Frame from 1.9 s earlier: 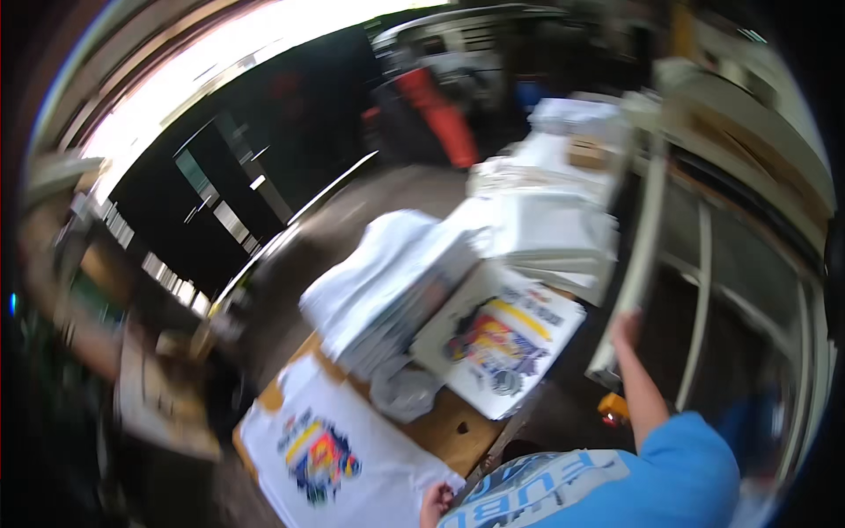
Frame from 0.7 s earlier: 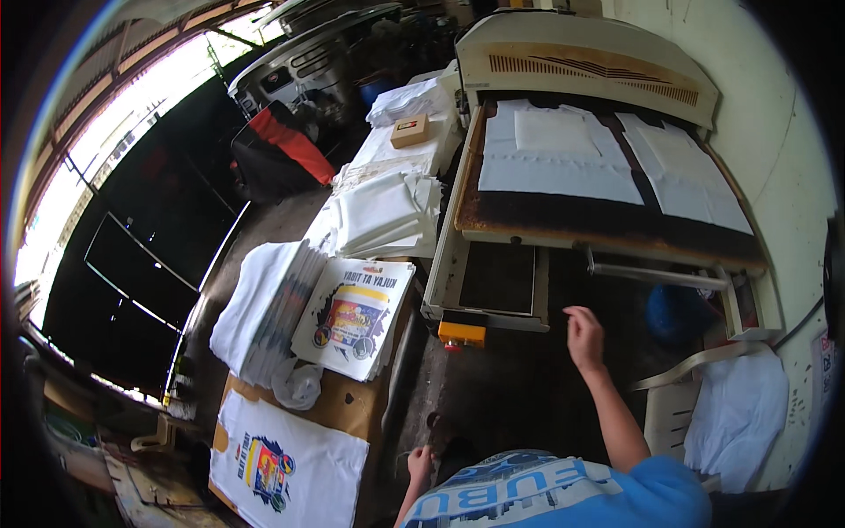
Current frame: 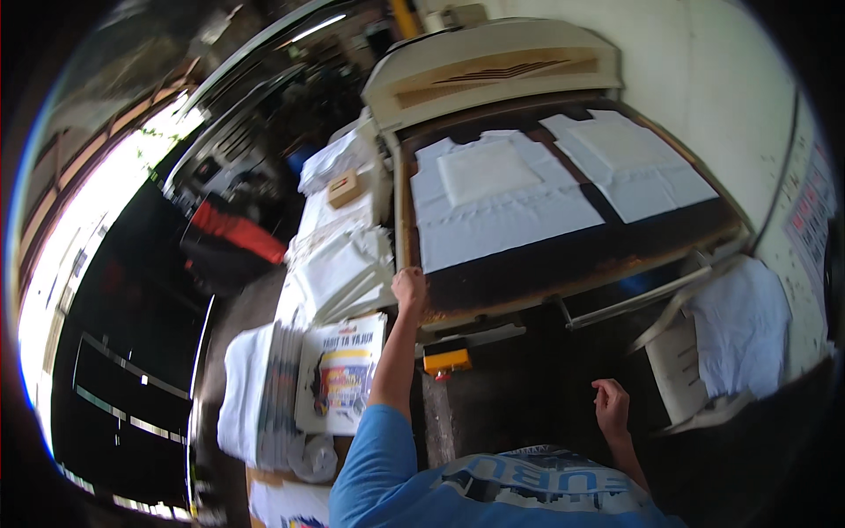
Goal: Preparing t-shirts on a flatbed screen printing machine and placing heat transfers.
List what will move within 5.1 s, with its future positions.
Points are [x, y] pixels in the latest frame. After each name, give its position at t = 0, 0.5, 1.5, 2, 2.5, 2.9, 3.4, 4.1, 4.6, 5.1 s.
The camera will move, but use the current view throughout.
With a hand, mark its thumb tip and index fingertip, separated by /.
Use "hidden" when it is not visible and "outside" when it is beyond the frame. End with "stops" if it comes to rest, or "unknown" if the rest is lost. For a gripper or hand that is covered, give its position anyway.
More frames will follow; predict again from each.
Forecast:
white shirt with colorful print: [495, 201] [497, 201] [473, 254] stops
white shirt with colorful print: [623, 161] [623, 161] [630, 158] [626, 162] [618, 226] [607, 231] stops
white heat transfer sheet: [487, 173] [487, 173] [487, 173] [487, 173] [487, 173] [463, 237] [456, 267] [462, 361] [422, 356] [398, 357]
white heat transfer sheet: [614, 143] [614, 143] [614, 143] [614, 143] [614, 143] [614, 143] [601, 212] [541, 261] [413, 359] [372, 365]
left hand: [419, 272]/[418, 273] [427, 263]/[422, 263] [354, 415]/[370, 426] [383, 483]/[405, 488] [396, 326]/[399, 326] [420, 281]/[421, 283] [426, 325]/[412, 319] [474, 416]/[467, 410] [462, 389]/[473, 397] [434, 388]/[446, 395]
right hand: [602, 388]/[598, 386] [617, 432]/[614, 428] [623, 221]/[627, 222] [628, 210]/[629, 210] [600, 303]/[604, 307] [617, 317]/[621, 315] [581, 248]/[588, 242] [520, 290]/[521, 293] [479, 402]/[475, 401] [486, 348]/[479, 354]

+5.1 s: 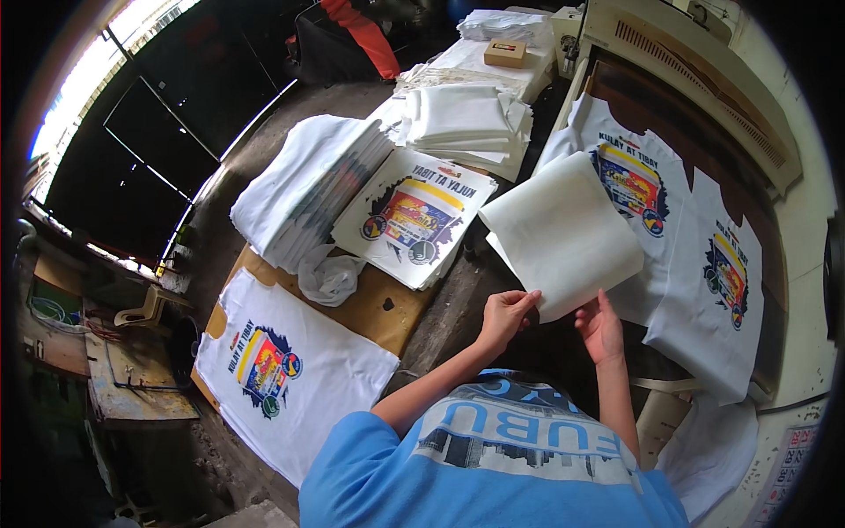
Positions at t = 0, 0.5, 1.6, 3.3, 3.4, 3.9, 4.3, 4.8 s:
white shirt with colorful print: [713, 290] [713, 290] [713, 290] [713, 290] [713, 290] [723, 310] [727, 302] [741, 141]
white heat transfer sheet: [557, 240] [496, 243] [469, 104] [453, 115] stops
white heat transfer sheet: [564, 234] [508, 229] [470, 100] [452, 114] stops
left hand: [538, 291]/[537, 304] [413, 291]/[430, 299] [387, 301]/[356, 319] [573, 330]/[574, 324] [588, 329]/[588, 324] [631, 330]/[625, 336] [648, 306]/[642, 310] [642, 22]/[643, 25]
right hand: [603, 291]/[591, 291] [530, 177]/[525, 174] [469, 126]/[475, 125] [649, 371]/[634, 365] [663, 379]/[650, 370] [715, 401]/[712, 397] [738, 388]/[736, 390] [818, 273]/[813, 265]

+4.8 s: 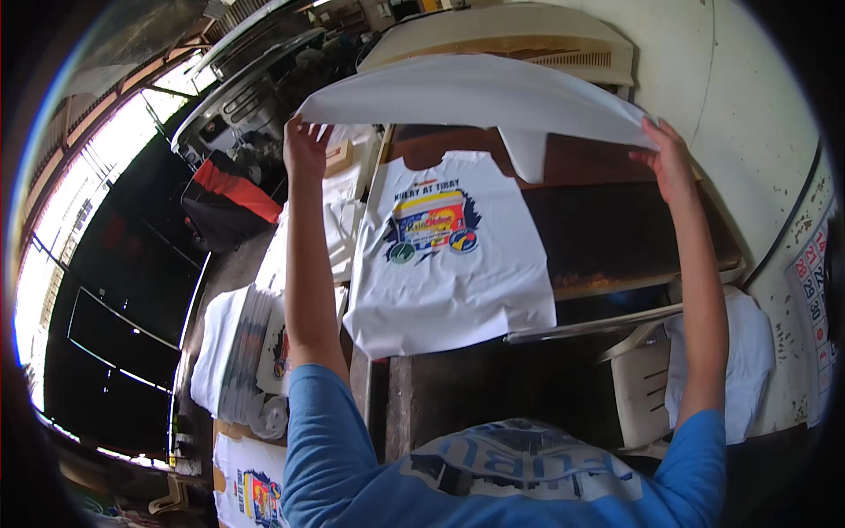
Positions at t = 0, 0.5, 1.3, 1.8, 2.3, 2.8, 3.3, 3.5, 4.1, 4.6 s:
white shirt with colorful print: [445, 251] [445, 251] [443, 265] [403, 307] [297, 519] outside outside outside [172, 527] [260, 518]
white shirt with colorful print: [482, 99] [427, 239] [430, 260] [388, 307] outside outside outside outside outside [252, 518]
left hand: [302, 116]/[309, 114] [329, 321]/[334, 321] [361, 347]/[368, 348] [303, 399]/[309, 400] outside unknown
right hand: [650, 121]/[641, 121] [557, 273]/[562, 283] [570, 306]/[572, 311] [555, 296]/[562, 293] [358, 315]/[343, 294] [254, 420]/[254, 405] [172, 425]/[169, 415] [156, 420]/[155, 412] [185, 424]/[185, 420] [324, 443]/[323, 441]

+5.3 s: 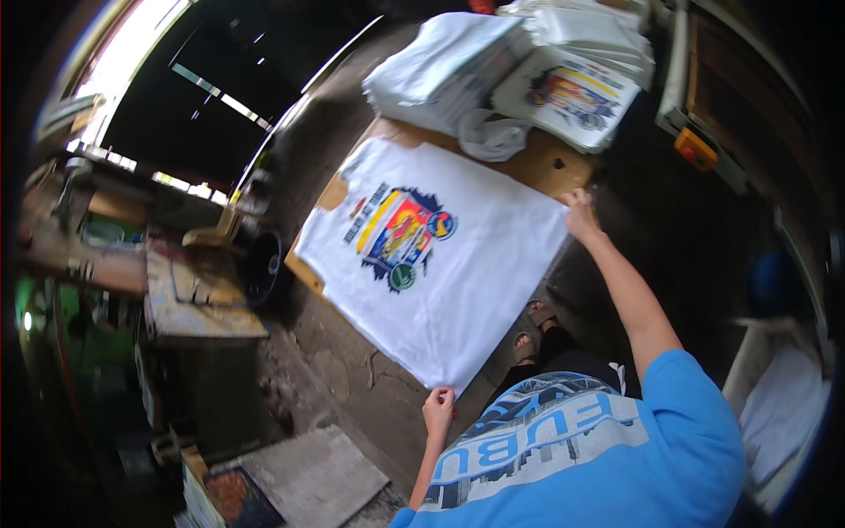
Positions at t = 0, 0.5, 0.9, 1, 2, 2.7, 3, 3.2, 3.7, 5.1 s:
white shirt with colorful print: [429, 253] [643, 246] stops
white shirt with colorful print: [429, 251] [645, 245] stops
plain white shirt: hidden hidden hidden hidden [803, 415] [798, 419] [794, 422] [797, 429] hidden [825, 254]
plain white shirt: hidden hidden hidden hidden hidden hidden hidden [781, 445] [792, 423] hidden
left hand: [450, 391]/[451, 391] [505, 326]/[501, 319] [638, 318]/[634, 318] [657, 316]/[654, 316] [791, 370]/[788, 371] [767, 445]/[766, 441] [771, 441]/[768, 438] [776, 438]/[773, 436] [780, 449]/[779, 446] unknown
right hand: [571, 212]/[565, 198] [618, 327]/[615, 321] [688, 385]/[687, 386] [699, 396]/[698, 394] [751, 435]/[750, 437] [767, 456]/[768, 458] [769, 458]/[768, 459] [771, 461]/[770, 463] [798, 416]/[804, 407] unknown

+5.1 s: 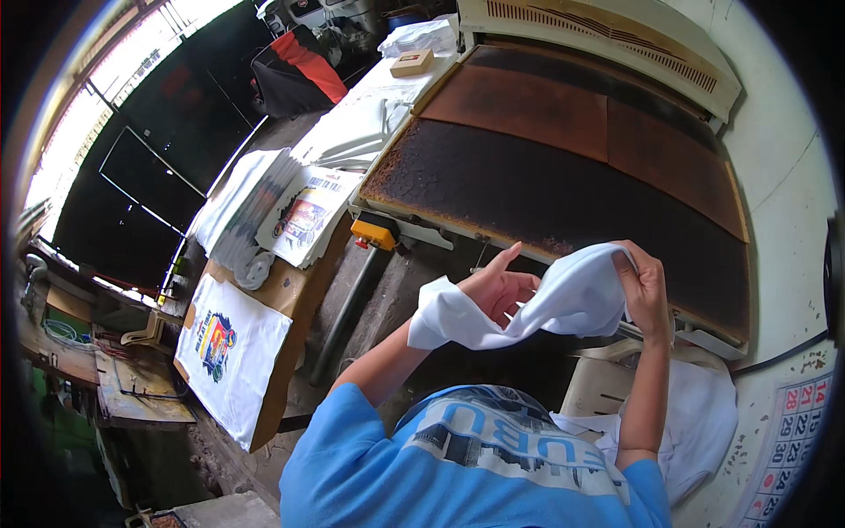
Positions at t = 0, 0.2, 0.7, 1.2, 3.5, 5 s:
plain white shirt: [515, 310] [522, 306] [531, 283] [453, 262] [465, 187] [464, 124]
plain white shirt: [581, 290] [582, 305] [549, 275] [477, 253] [692, 344] [686, 264]
left hand: [519, 246]/[550, 293] [539, 263]/[550, 287] [499, 293]/[502, 265] [456, 246]/[455, 248] [435, 29]/[448, 24] [324, 45]/[331, 43]
right hand: [615, 252]/[607, 258] [627, 243]/[611, 242] [581, 205]/[566, 201] [478, 188]/[471, 181] [781, 230]/[776, 221] [646, 159]/[638, 148]

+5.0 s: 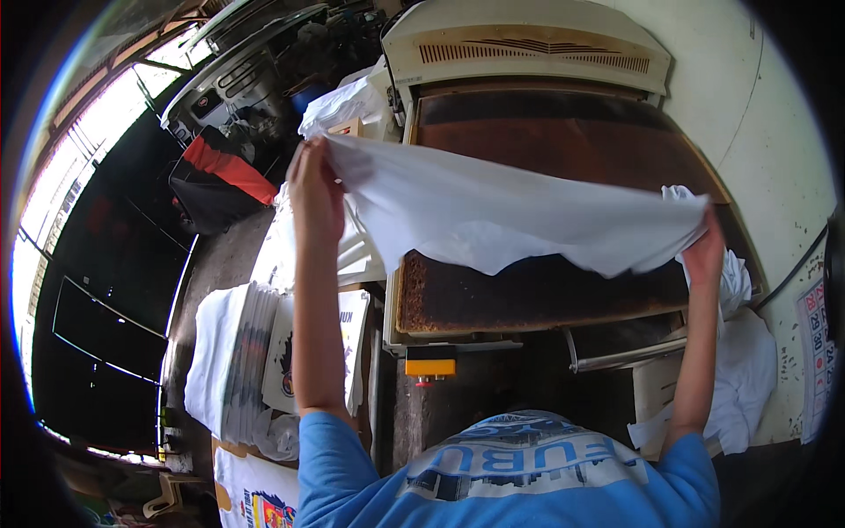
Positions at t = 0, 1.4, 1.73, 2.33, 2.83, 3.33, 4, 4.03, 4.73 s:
plain white shirt: [508, 211] [511, 148] [511, 182] [509, 198] [513, 190] stops
plain white shirt: [723, 271] [723, 271] [723, 271] [723, 271] [723, 271] [708, 260] [690, 275] [694, 274] [716, 191]
left hand: [320, 140]/[331, 136] [419, 152]/[411, 135] [428, 205]/[421, 190] [421, 250]/[421, 247] [432, 274]/[435, 270] [589, 342]/[589, 338] [697, 300]/[694, 306] [699, 290]/[696, 294] [646, 108]/[641, 90]
right hand: [706, 210]/[693, 198] [613, 133]/[610, 132] [604, 190]/[608, 197] [622, 233]/[629, 238] [649, 290]/[653, 292] [723, 327]/[725, 328] [739, 262]/[739, 255] [740, 261]/[740, 257] unknown

